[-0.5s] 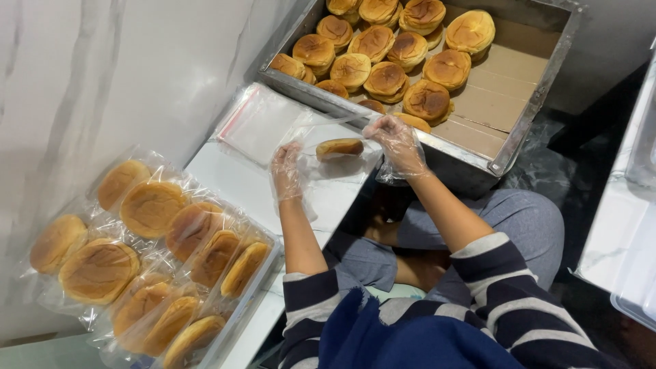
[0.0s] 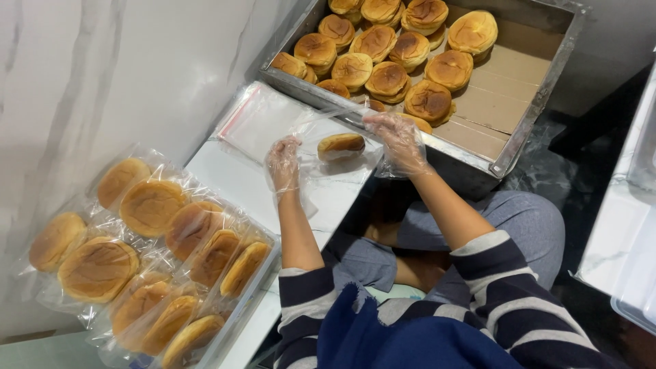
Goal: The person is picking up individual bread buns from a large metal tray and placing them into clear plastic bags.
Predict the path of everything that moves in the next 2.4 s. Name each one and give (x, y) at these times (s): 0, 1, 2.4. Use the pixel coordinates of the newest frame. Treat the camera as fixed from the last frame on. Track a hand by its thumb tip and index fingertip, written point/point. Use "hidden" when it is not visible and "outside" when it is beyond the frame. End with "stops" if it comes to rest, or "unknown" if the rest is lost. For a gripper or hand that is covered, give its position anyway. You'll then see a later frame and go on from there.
left hand: (293, 142)/(296, 147) (309, 147)/(309, 149) (297, 152)/(303, 148)

